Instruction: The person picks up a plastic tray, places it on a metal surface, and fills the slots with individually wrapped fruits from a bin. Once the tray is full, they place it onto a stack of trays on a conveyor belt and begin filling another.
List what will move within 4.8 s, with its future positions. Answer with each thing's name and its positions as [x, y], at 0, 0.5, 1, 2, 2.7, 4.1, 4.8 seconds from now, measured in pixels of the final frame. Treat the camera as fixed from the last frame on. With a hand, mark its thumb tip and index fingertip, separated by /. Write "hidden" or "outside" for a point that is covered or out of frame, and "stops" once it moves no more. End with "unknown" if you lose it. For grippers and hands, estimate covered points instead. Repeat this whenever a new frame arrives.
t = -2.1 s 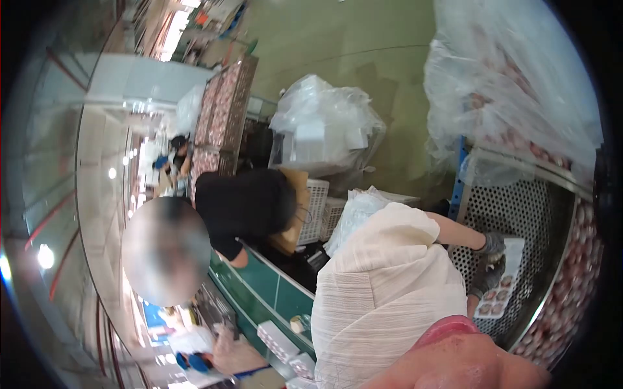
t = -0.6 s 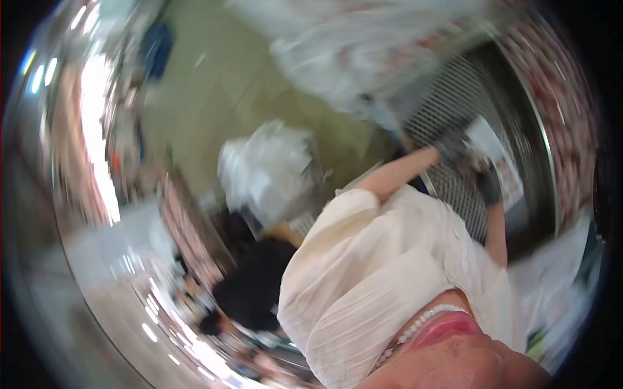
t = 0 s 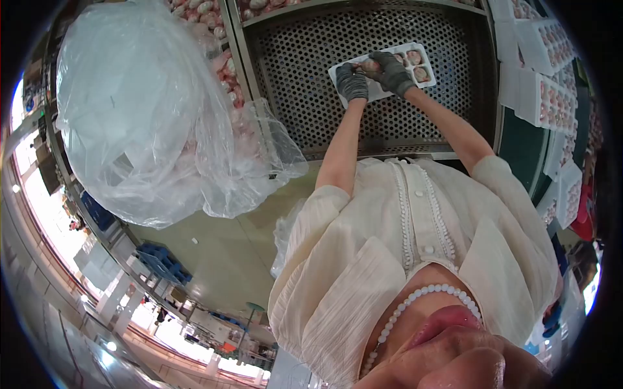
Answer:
plastic-wrapped fruit: hidden hidden hidden hidden [396, 28] [370, 88] [368, 90]
left hand: [358, 68]/[357, 68] [355, 86]/[354, 77] [355, 84]/[354, 76] [363, 77]/[344, 66] [356, 73]/[350, 71] [366, 90]/[366, 90] [361, 92]/[359, 90]
right hand: [369, 73]/[374, 54] [369, 77]/[368, 65] [362, 77]/[363, 73] outside [409, 21]/[396, 23] [373, 94]/[375, 76] [369, 94]/[375, 81]

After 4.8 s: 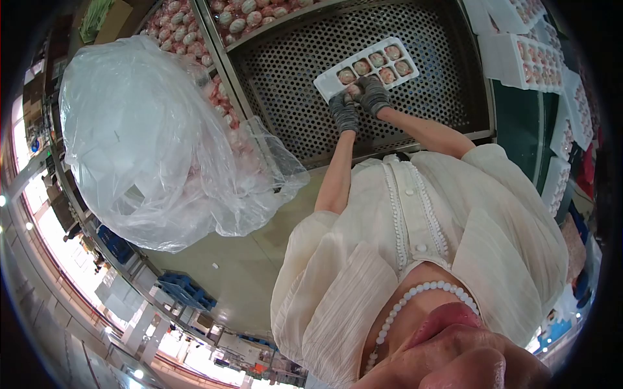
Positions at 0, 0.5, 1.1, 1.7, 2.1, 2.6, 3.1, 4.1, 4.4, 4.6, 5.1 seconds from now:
plastic-wrapped fruit: hidden hidden hidden hidden hidden [360, 22] [332, 81] stops
left hand: [346, 95]/[345, 93] [358, 100]/[354, 96] [362, 106]/[360, 104] [354, 87]/[350, 82] [352, 84]/[350, 80] [345, 78]/[343, 76] [325, 81]/[325, 76] [328, 79]/[321, 76] [331, 78]/[312, 69] [333, 77]/[312, 67] [332, 73]/[320, 71]
right hand: [354, 95]/[358, 81] [366, 98]/[370, 93] [370, 97]/[371, 94] outside outside [368, 14]/[358, 18] [334, 89]/[331, 74] [337, 54]/[336, 51] outside outside outside

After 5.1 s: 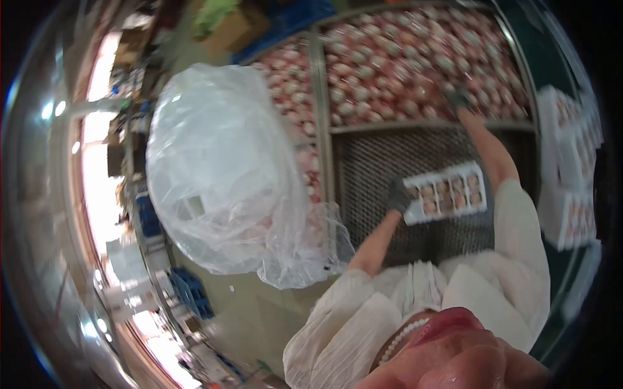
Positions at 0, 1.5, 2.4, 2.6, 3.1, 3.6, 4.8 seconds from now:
white foam slotted tray: [443, 194] [444, 202] [444, 200] [447, 196] [466, 244] [549, 264] [567, 186]
left hand: [413, 190]/[403, 184] [410, 216]/[409, 213] [409, 209]/[403, 206] [414, 205]/[417, 201] [420, 239]/[417, 227] [530, 258]/[529, 250] [548, 179]/[542, 178]
right hand: [443, 88]/[457, 81] [415, 219]/[418, 216] [466, 197]/[475, 185] [478, 182]/[487, 177] [495, 250]/[499, 246] [563, 288]/[562, 277] [581, 199]/[571, 212]

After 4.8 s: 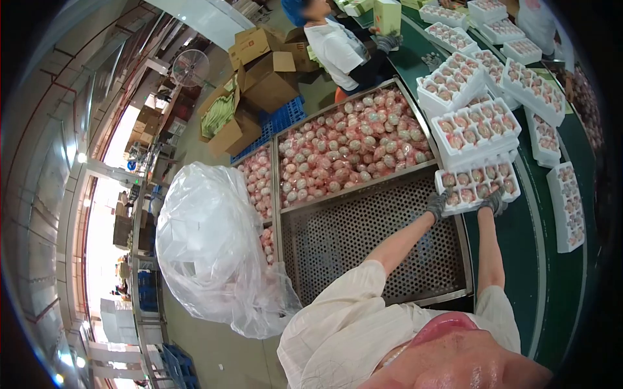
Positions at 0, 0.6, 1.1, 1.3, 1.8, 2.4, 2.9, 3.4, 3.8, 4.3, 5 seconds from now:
white foam slotted tray: hidden hidden hidden hidden hidden [233, 249] [321, 273] [343, 282] [346, 280] [376, 273] [370, 254]
white foam tray lid: hidden hidden hidden hidden hidden [226, 262] [308, 273] [325, 274] [330, 276] [345, 268] [348, 258]
left hand: [448, 192]/[446, 195] [285, 246]/[287, 241] [216, 246]/[217, 245] [213, 237]/[225, 237] [211, 231]/[222, 227] [250, 281]/[229, 277] [314, 285]/[312, 278] [329, 280]/[329, 279] [330, 290]/[326, 280] [337, 279]/[337, 279] [352, 271]/[360, 268]
right hand: [502, 185]/[503, 206] [448, 247]/[449, 241] [328, 261]/[327, 261] [342, 264]/[343, 263] [354, 260]/[355, 257] [264, 273]/[265, 261] [330, 278]/[333, 276] [341, 286]/[352, 281] [338, 286]/[354, 270] [374, 279]/[390, 268] [393, 258]/[391, 252]

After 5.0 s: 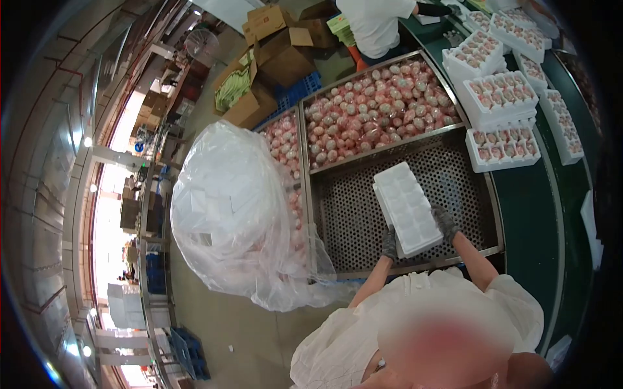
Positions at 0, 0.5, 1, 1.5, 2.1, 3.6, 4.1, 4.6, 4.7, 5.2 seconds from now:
white foam slotted tray: [409, 208] [405, 210] [397, 208] [388, 208] [386, 212] [388, 216] [380, 218] stops
left hand: [393, 226]/[398, 225] [389, 222]/[394, 224] [389, 214]/[381, 214] [384, 213]/[377, 215] [381, 214]/[375, 221] [382, 220]/[376, 228] [375, 223]/[374, 231] [372, 220]/[375, 228] [372, 221]/[375, 229] [364, 242]/[360, 246]
right hand: [432, 211]/[430, 207] [419, 220]/[426, 216] [411, 221]/[420, 218] [402, 217]/[408, 211] [400, 225]/[412, 221] [403, 233]/[411, 234] [395, 230]/[402, 229] [395, 232]/[405, 229] [399, 238]/[408, 235] [412, 250]/[416, 246]

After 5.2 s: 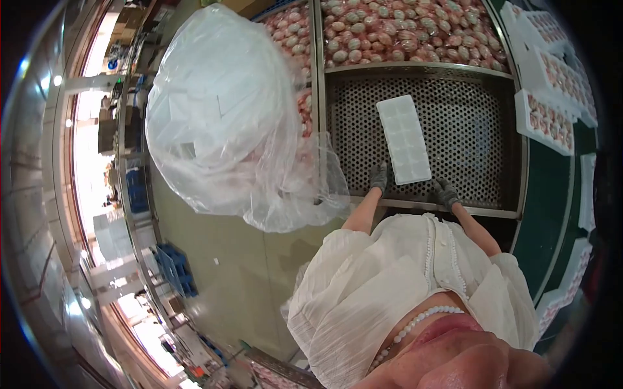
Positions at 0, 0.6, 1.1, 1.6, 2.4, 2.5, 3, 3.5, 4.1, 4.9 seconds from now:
plastic-wrapped fruit: hidden hidden hidden hidden [412, 22] [419, 19] [413, 120] [411, 127] [406, 105] [403, 104]
left hand: [384, 163]/[377, 166] [357, 162]/[340, 156] [374, 146]/[359, 138] [405, 127]/[380, 122] [405, 130]/[381, 122] [403, 127]/[380, 119] [400, 113]/[406, 116] [398, 121]/[402, 124] [399, 109]/[399, 102] [403, 113]/[401, 110]
right hand: [434, 185]/[437, 181] [444, 178]/[449, 174] [424, 149]/[430, 146] [423, 96]/[429, 86] [412, 19]/[413, 17] [413, 21]/[412, 22] [417, 112]/[415, 109] [411, 132]/[413, 123] [405, 102]/[409, 96] [408, 105]/[412, 106]

